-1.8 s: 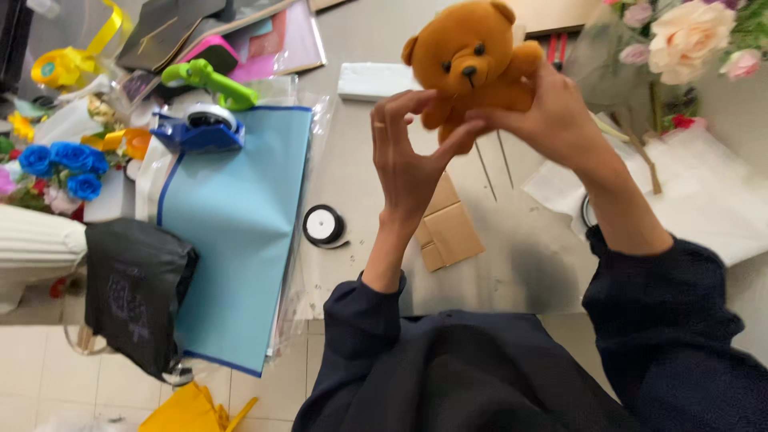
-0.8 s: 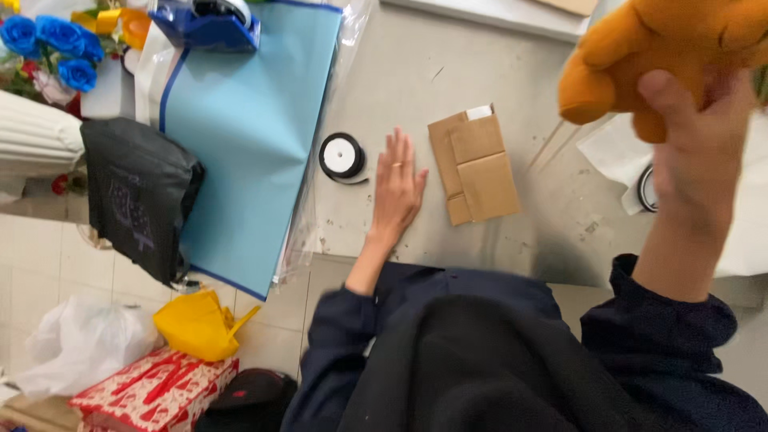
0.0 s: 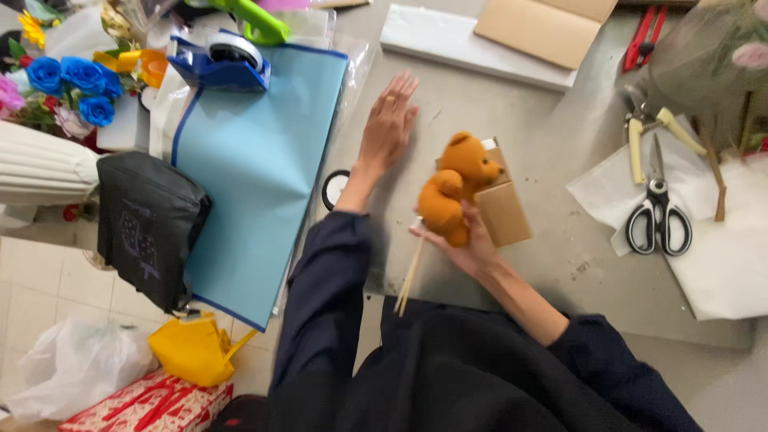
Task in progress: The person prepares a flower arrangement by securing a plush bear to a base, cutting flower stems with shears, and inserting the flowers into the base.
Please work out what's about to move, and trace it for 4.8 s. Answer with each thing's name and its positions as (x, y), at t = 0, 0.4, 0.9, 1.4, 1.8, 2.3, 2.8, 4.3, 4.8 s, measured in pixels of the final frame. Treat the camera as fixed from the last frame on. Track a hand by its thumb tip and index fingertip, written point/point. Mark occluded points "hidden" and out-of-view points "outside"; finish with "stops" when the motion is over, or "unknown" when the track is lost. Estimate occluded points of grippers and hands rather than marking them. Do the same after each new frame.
orange-brown plush bear on sticks: (456, 186) (563, 129) (652, 81) (625, 114) (600, 150) (741, 126) (621, 100) (531, 100) (520, 103)
cardboard-wrapped foam base: (502, 202) (502, 202) (502, 202) (502, 202) (503, 187) (486, 218) (485, 218) (481, 204) (481, 204)
left hand: (422, 107)/(422, 77) (453, 258)/(476, 253) (477, 349)/(482, 343) (480, 218)/(475, 192) (497, 178)/(448, 128) (476, 227)/(462, 177) (486, 240)/(478, 173) (459, 180)/(460, 164) (460, 184)/(464, 175)
right hand: (467, 203)/(436, 192) (574, 151)/(536, 129) (667, 92)/(632, 81) (638, 124)/(613, 111) (604, 158)/(575, 139) (702, 147)/(766, 113) (577, 136)/(629, 147) (539, 168)/(538, 170) (530, 166)/(536, 180)

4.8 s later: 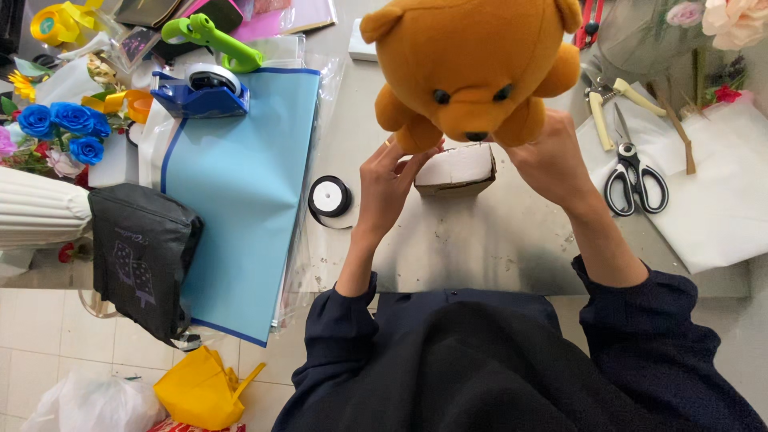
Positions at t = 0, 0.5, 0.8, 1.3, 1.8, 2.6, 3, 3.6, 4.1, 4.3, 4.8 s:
orange-brown plush bear on sticks: (474, 72) (473, 74) (474, 78) (473, 83) (471, 74) (474, 61) (482, 66) (504, 78) (485, 81) (483, 76) (477, 68)
left hand: (431, 156)/(434, 148) (429, 155)/(432, 147) (431, 159)/(430, 146) (428, 159)/(429, 149) (432, 156)/(435, 148) (434, 153)/(437, 144) (434, 153)/(435, 146) (435, 155)/(431, 150) (435, 162)/(434, 154) (433, 154)/(435, 132) (435, 147)/(449, 135)
right hand: (495, 131)/(503, 144) (495, 135)/(505, 152) (499, 135)/(507, 151) (503, 139)/(511, 155) (483, 142)/(494, 157) (474, 130)/(466, 129) (478, 129)/(469, 130) (467, 133)/(477, 142) (466, 140)/(473, 153) (467, 144)/(466, 148) (479, 131)/(470, 139)

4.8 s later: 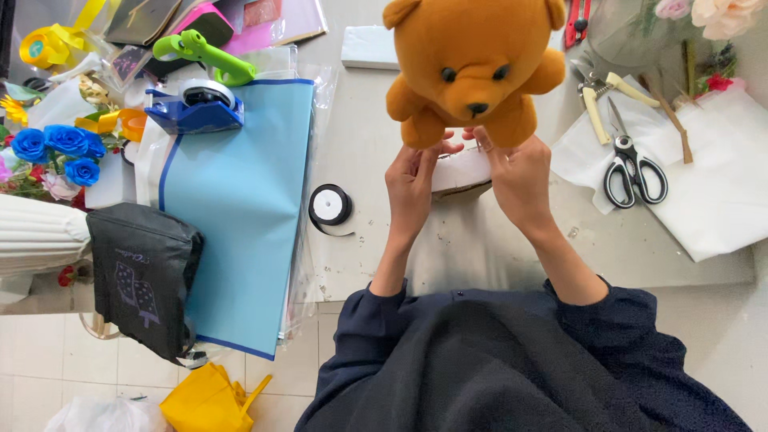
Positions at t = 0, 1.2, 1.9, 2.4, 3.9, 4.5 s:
orange-brown plush bear on sticks: (474, 70) (460, 79) (479, 83) (473, 84) (467, 116) (447, 102)
cardboard-wrapped foam base: (461, 175) (458, 181) (458, 182) (459, 181) (465, 190) (465, 190)
left hand: (436, 150)/(449, 138) (434, 159)/(443, 147) (437, 164)/(440, 149) (437, 166)/(438, 154) (456, 159)/(431, 122) (443, 142)/(426, 124)
right hand: (480, 132)/(470, 140) (477, 143)/(467, 149) (477, 147)/(467, 153) (476, 148)/(466, 155) (485, 180)/(524, 163) (568, 204)/(567, 212)

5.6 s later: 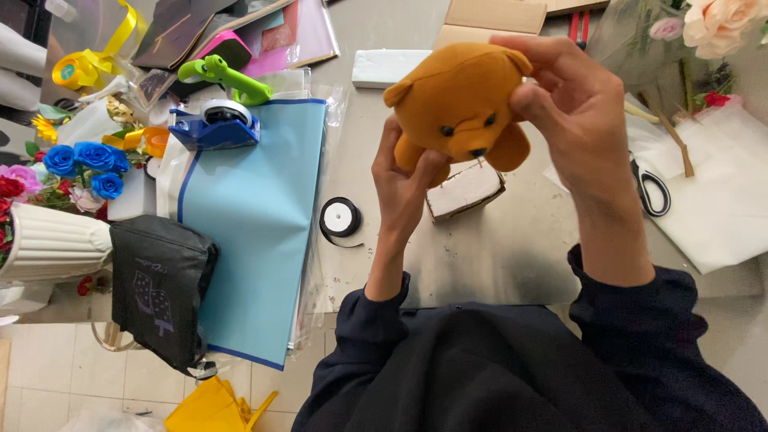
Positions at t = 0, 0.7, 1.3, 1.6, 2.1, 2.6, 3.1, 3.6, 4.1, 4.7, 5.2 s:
orange-brown plush bear on sticks: (458, 110) (465, 137) (473, 126) (462, 118) (447, 100) (447, 103) (448, 110) (441, 109) (439, 124) (441, 132) (441, 140)
left hand: (439, 156)/(424, 133) (373, 99)/(396, 112) (387, 91)/(416, 89) (476, 236)/(438, 181) (471, 208)/(464, 172) (470, 210)/(465, 172) (468, 213)/(453, 183) (467, 212)/(453, 180) (470, 214)/(456, 184) (468, 215)/(452, 193) (469, 216)/(451, 190)
right hand: (514, 90)/(498, 47) (550, 71)/(526, 110) (539, 56)/(522, 89) (514, 110)/(500, 52) (417, 153)/(396, 71) (436, 154)/(395, 54) (443, 169)/(413, 74) (438, 151)/(416, 75) (439, 153)/(420, 86) (431, 166)/(422, 97) (437, 171)/(424, 110)

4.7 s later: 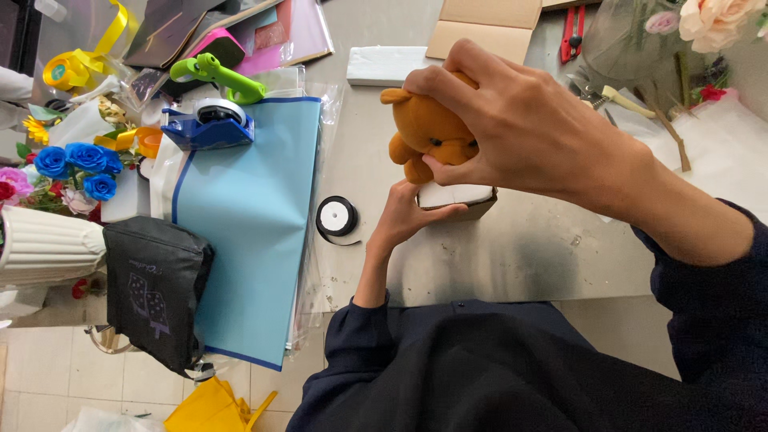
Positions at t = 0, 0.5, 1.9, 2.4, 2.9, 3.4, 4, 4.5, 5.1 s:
orange-brown plush bear on sticks: (433, 128) (433, 135) (448, 125) (411, 110) (400, 131) stops
cardboard-wrapped foam base: (457, 198) (457, 201) (466, 255) (448, 239) (440, 236) (445, 246) stops
large peach rose: (715, 20) (715, 20) (715, 20) (715, 20) (715, 20) outside (650, 33) (476, 161) (480, 192)
left hand: (464, 213)/(448, 190) (465, 213)/(447, 187) (474, 253)/(455, 188) (447, 213)/(427, 170) (419, 180)/(403, 172) (378, 228)/(378, 216) (489, 161)/(488, 125) (465, 208)/(464, 193) (510, 219)/(475, 150)
right hand: (425, 163)/(415, 93) (431, 168)/(417, 106) (469, 137)/(457, 102) (497, 114)/(496, 88) (637, 125)/(645, 115) (733, 9)/outside (688, 72)/(681, 62) (491, 209)/(509, 167) (492, 222)/(493, 223)

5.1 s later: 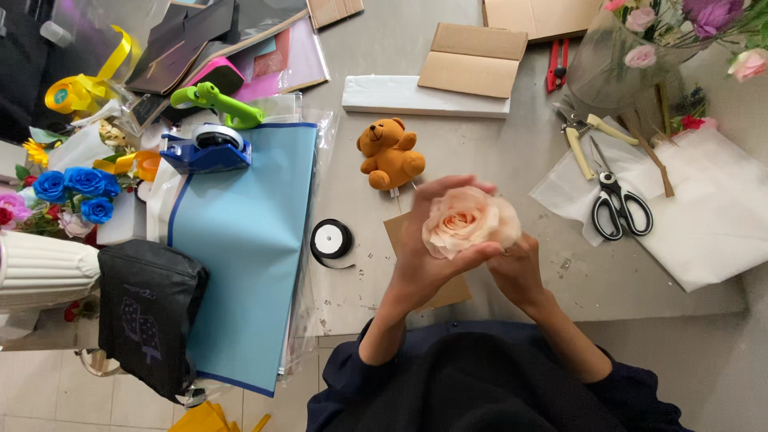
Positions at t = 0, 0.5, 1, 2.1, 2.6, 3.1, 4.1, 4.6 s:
large peach rose: (468, 223) (507, 176) (471, 220) outside stops
left hand: (496, 249)/(463, 182) (441, 217)/(445, 199) (453, 247)/(449, 241) (414, 236)/(423, 225) (416, 223)/(426, 214) (570, 37)/(552, 11) outside outside
right hand: (484, 245)/(485, 246) (498, 223)/(497, 212) (479, 254)/(481, 248) (662, 10)/(663, 7) unknown

